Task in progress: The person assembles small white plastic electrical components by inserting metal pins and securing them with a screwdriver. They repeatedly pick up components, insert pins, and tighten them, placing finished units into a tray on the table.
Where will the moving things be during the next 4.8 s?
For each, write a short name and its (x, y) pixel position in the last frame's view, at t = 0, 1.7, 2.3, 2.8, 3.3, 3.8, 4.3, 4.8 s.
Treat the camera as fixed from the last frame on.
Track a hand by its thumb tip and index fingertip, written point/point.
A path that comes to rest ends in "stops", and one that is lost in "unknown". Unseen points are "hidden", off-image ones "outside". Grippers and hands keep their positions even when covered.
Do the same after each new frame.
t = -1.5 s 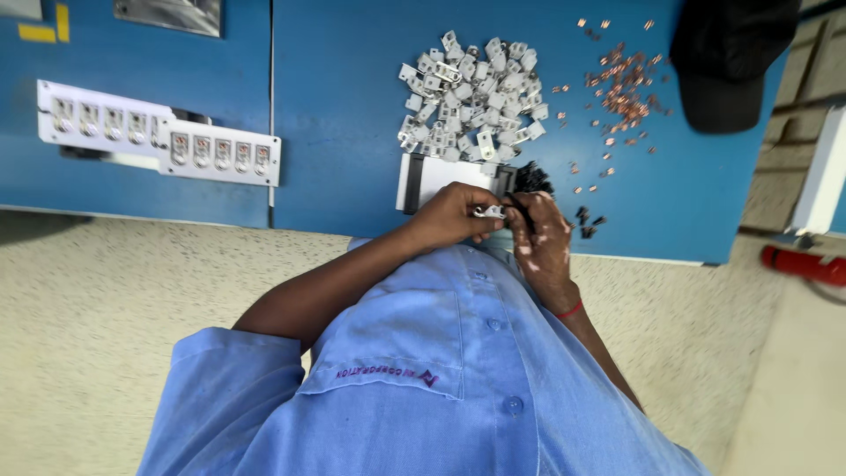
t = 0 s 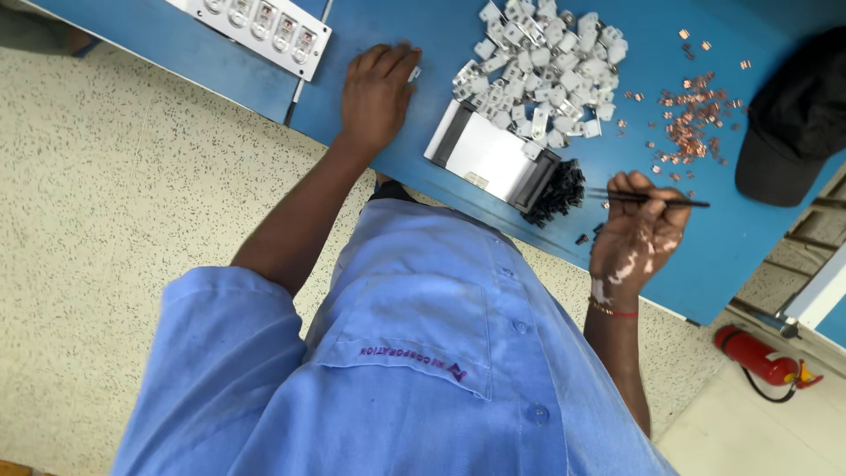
black tweezers: (648, 198) hidden (623, 194) (626, 200) (635, 192) (645, 205) (653, 216) (660, 226)
white plastic housing: (414, 74) (415, 45) stops
left hand: (410, 86)/(418, 49) (53, 41)/outside (146, 65)/(240, 52) (215, 137)/(311, 112) (232, 145)/(320, 125) (398, 163)/(430, 172) (416, 119)/(451, 116) (537, 114)/(521, 115)
right hand: (660, 203)/(654, 198) (633, 181)/(628, 184) (632, 194)/(631, 191) (636, 197)/(628, 199) (645, 189)/(634, 195) (617, 141)/(610, 144) (679, 208)/(678, 208) (649, 212)/(644, 219)

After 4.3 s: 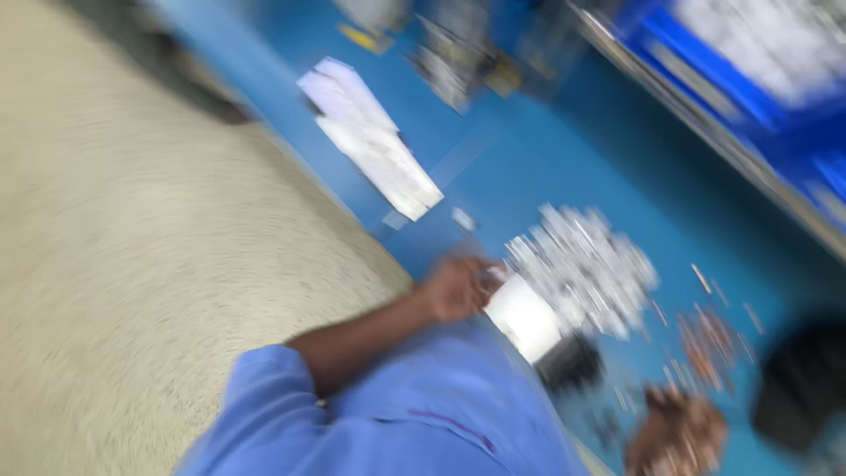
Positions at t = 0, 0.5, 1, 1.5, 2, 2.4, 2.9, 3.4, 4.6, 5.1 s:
black tweezers: (657, 402) (662, 415) (636, 426) (690, 447) (670, 404) (658, 386) (647, 359) (636, 352) (686, 371) (680, 373)
white plastic housing: hidden hidden hidden hidden hidden hidden (599, 308) (611, 330) (618, 332) (574, 296)
left hand: (487, 256)/(513, 263) (575, 285)/(563, 281) (570, 274)/(583, 263) (578, 287)/(588, 287) (571, 291)/(600, 281) (576, 293)/(604, 285) (586, 314)/(604, 300) (595, 342)/(609, 327) (605, 342)/(616, 331) (568, 305)/(580, 298)
right hand: (680, 398)/(679, 398) (653, 399)/(648, 403) (629, 418)/(637, 416) (672, 431)/(685, 440) (652, 395)/(657, 396) (642, 379)/(645, 374) (632, 351)/(640, 348) (625, 342)/(633, 335) (679, 368)/(680, 364) (673, 374)/(671, 367)

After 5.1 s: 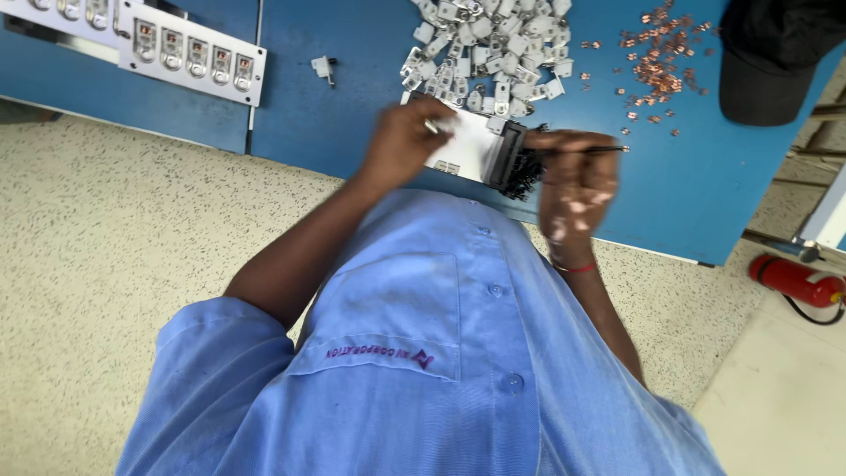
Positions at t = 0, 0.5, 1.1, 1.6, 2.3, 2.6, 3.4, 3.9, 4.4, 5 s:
black tweezers: (576, 149) (627, 218) (608, 203) (617, 178) (477, 126) (518, 125) (631, 188) (596, 204) (610, 194) (451, 148)
white plastic housing: (439, 126) (389, 111) (328, 93) stops
white plastic housing: hidden hidden hidden (390, 90) (444, 142) (448, 145) (316, 61) (329, 94) stops
white plastic housing: hidden hidden hidden hidden hidden hidden hidden hidden (417, 106) (414, 149)
left hand: (450, 135)/(457, 119) (375, 83)/(375, 73) (400, 80)/(400, 73) (391, 96)/(398, 66) (453, 153)/(459, 130) (456, 153)/(462, 133) (325, 66)/(318, 50) (436, 78)/(425, 52) (420, 122)/(424, 96) (431, 163)/(438, 143)
right hand: (569, 156)/(564, 148) (622, 210)/(617, 211) (599, 207)/(606, 205) (599, 172)/(606, 175) (471, 137)/(474, 117) (520, 128)/(518, 120) (619, 180)/(616, 186) (585, 206)/(595, 200) (592, 194)/(596, 194) (425, 152)/(432, 132)

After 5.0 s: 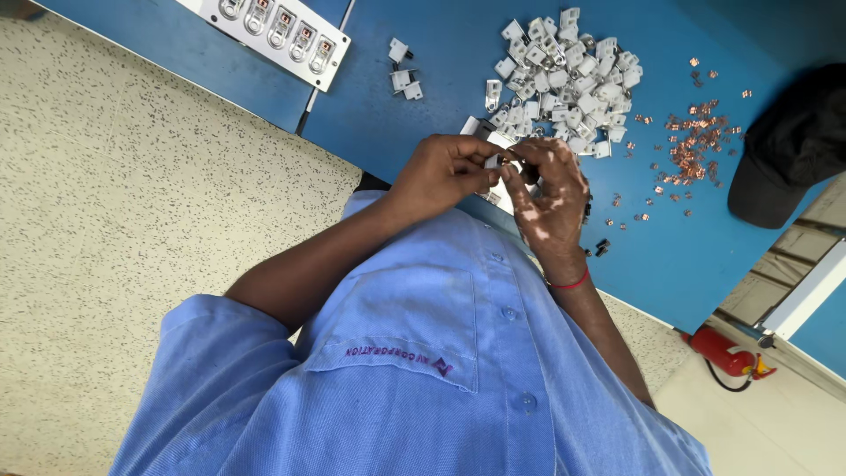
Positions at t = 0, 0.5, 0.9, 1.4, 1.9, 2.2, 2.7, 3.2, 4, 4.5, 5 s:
black tweezers: (529, 169) (586, 156) (572, 163) (581, 163) (640, 255) (606, 251) (629, 245) (589, 181) (625, 175) (643, 182) (627, 259)
white plastic housing: (494, 161) (503, 159) (514, 159) (509, 152) (478, 85) (450, 61) stops
white plastic housing: (493, 94) (493, 94) (493, 94) (493, 94) (493, 94) (493, 94) (547, 107) (581, 171) (561, 172) (509, 151) (476, 130)
left hand: (494, 177)/(504, 161) (495, 171)/(508, 149) (505, 171)/(517, 149) (495, 165)/(506, 147) (474, 101)/(480, 70) (473, 107)/(504, 92) (481, 105)/(490, 81) (523, 177)/(535, 157) (529, 177)/(541, 159) (492, 160)/(503, 144) (476, 75)/(465, 43)
right hand: (502, 166)/(514, 150) (573, 160)/(572, 151) (569, 165)/(573, 158) (576, 167)/(578, 159) (635, 251)/(635, 254) (598, 252)/(605, 248) (622, 241)/(621, 239) (568, 173)/(580, 164) (627, 181)/(627, 173) (636, 197)/(629, 183) (614, 253)/(616, 258)

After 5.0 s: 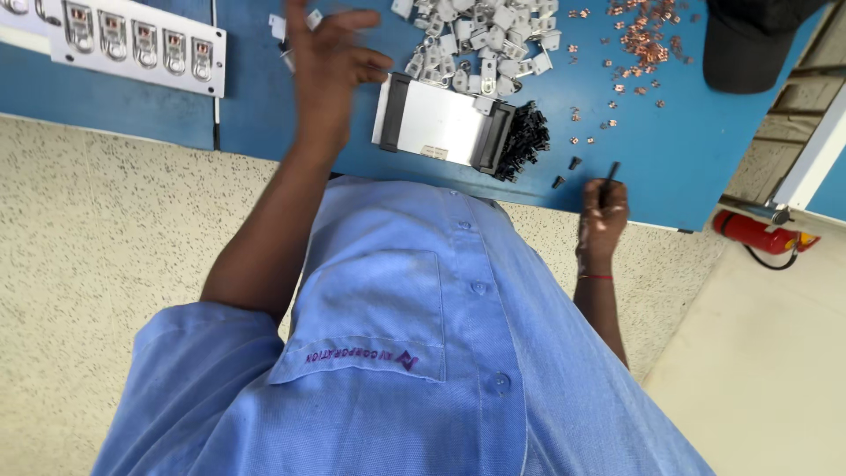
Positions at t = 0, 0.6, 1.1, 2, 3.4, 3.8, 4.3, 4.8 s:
black tweezers: (607, 185) (571, 168) (529, 121) (551, 120) (579, 163) (481, 135) (458, 135) (491, 107)
white plastic housing: (364, 96) (314, 82) stops
white plastic housing: hidden (405, 71) (464, 107) (479, 126) (283, 27) stops
left hand: (354, 30)/outside (388, 77)/(401, 53) (459, 121)/(468, 94) (472, 137)/(481, 112) unknown
right hand: (592, 181)/(595, 187) (560, 166)/(559, 170) (507, 126)/(516, 116) (537, 123)/(543, 115) (563, 164)/(567, 165) (464, 134)/(470, 116) (430, 136)/(439, 117) (489, 113)/(485, 106)

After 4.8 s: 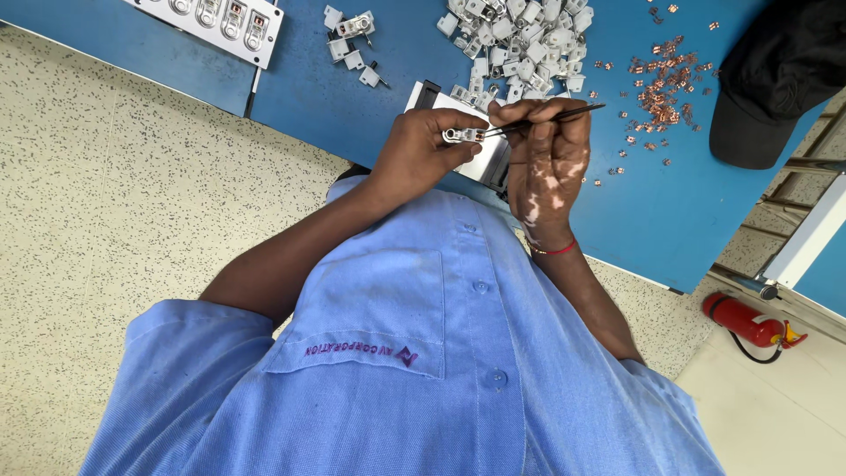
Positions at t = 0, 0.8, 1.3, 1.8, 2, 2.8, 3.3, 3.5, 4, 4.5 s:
black tweezers: (542, 119) (657, 196) (601, 182) (614, 207) (591, 203) (540, 226) (529, 227) (539, 219) (561, 196) (586, 143)
white plastic housing: (463, 135) (347, 59) stops
white plastic housing: hidden hidden hidden hidden hidden hidden hidden hidden (534, 164) (506, 133)
left hand: (479, 147)/(485, 127) (438, 75)/(440, 60) (545, 171)/(548, 168) (585, 183)/(585, 180) (560, 170)/(563, 170) (479, 104)/(474, 72) (470, 120)/(470, 101) (462, 112)/(469, 97) (533, 186)/(536, 172) (500, 147)/(509, 126)
right hand: (539, 124)/(536, 117) (645, 181)/(636, 187) (592, 182)/(595, 184) (602, 194)/(605, 188) (559, 190)/(576, 176) (509, 231)/(509, 223) (494, 233)/(491, 223) (505, 221)/(509, 207) (536, 183)/(544, 166) (578, 149)/(589, 134)

